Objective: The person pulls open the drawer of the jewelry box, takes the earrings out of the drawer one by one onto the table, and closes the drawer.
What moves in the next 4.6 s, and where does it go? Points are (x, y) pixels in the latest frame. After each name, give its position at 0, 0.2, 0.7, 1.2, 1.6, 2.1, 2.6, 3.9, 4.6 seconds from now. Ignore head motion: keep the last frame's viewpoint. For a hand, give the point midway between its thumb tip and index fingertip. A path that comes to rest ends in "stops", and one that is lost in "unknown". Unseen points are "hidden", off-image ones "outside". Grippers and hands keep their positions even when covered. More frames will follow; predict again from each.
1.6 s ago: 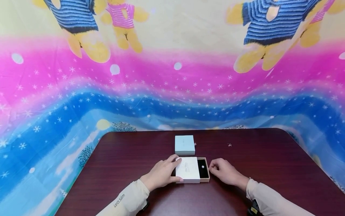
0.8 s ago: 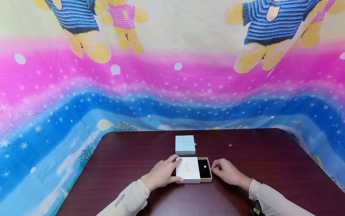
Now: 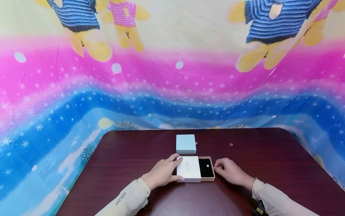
pearl stud earring: (208, 166) (208, 166) (210, 166) (211, 166) (212, 166) stops
right hand: (217, 170) (217, 170) (220, 171) (221, 171) (222, 171) (223, 170) (224, 170) (223, 168) (225, 161)

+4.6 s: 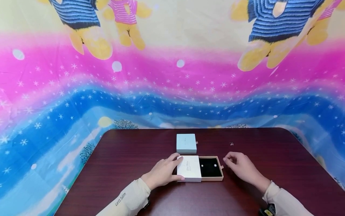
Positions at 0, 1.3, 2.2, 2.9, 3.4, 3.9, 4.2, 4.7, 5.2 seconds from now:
right hand: (226, 161) (213, 167) (208, 168) stops

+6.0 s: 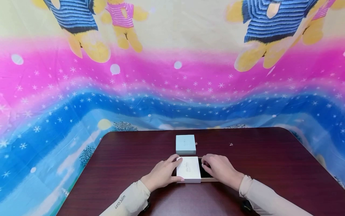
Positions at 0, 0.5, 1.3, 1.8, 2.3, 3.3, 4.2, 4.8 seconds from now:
right hand: (205, 166) (207, 165) (213, 162) (216, 160) (221, 158) (229, 156) (234, 158) (238, 160)

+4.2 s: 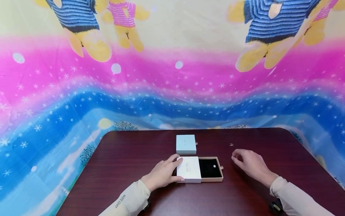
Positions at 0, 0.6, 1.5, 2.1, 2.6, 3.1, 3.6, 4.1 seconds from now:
right hand: (235, 158) (238, 160) (238, 161) (241, 162) stops

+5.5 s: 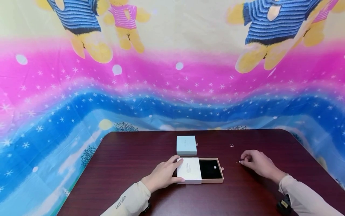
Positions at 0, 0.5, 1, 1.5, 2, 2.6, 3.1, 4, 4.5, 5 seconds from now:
right hand: (243, 163) (240, 160) (236, 160) (232, 162) (227, 165) (223, 169) (222, 170) (219, 170) stops

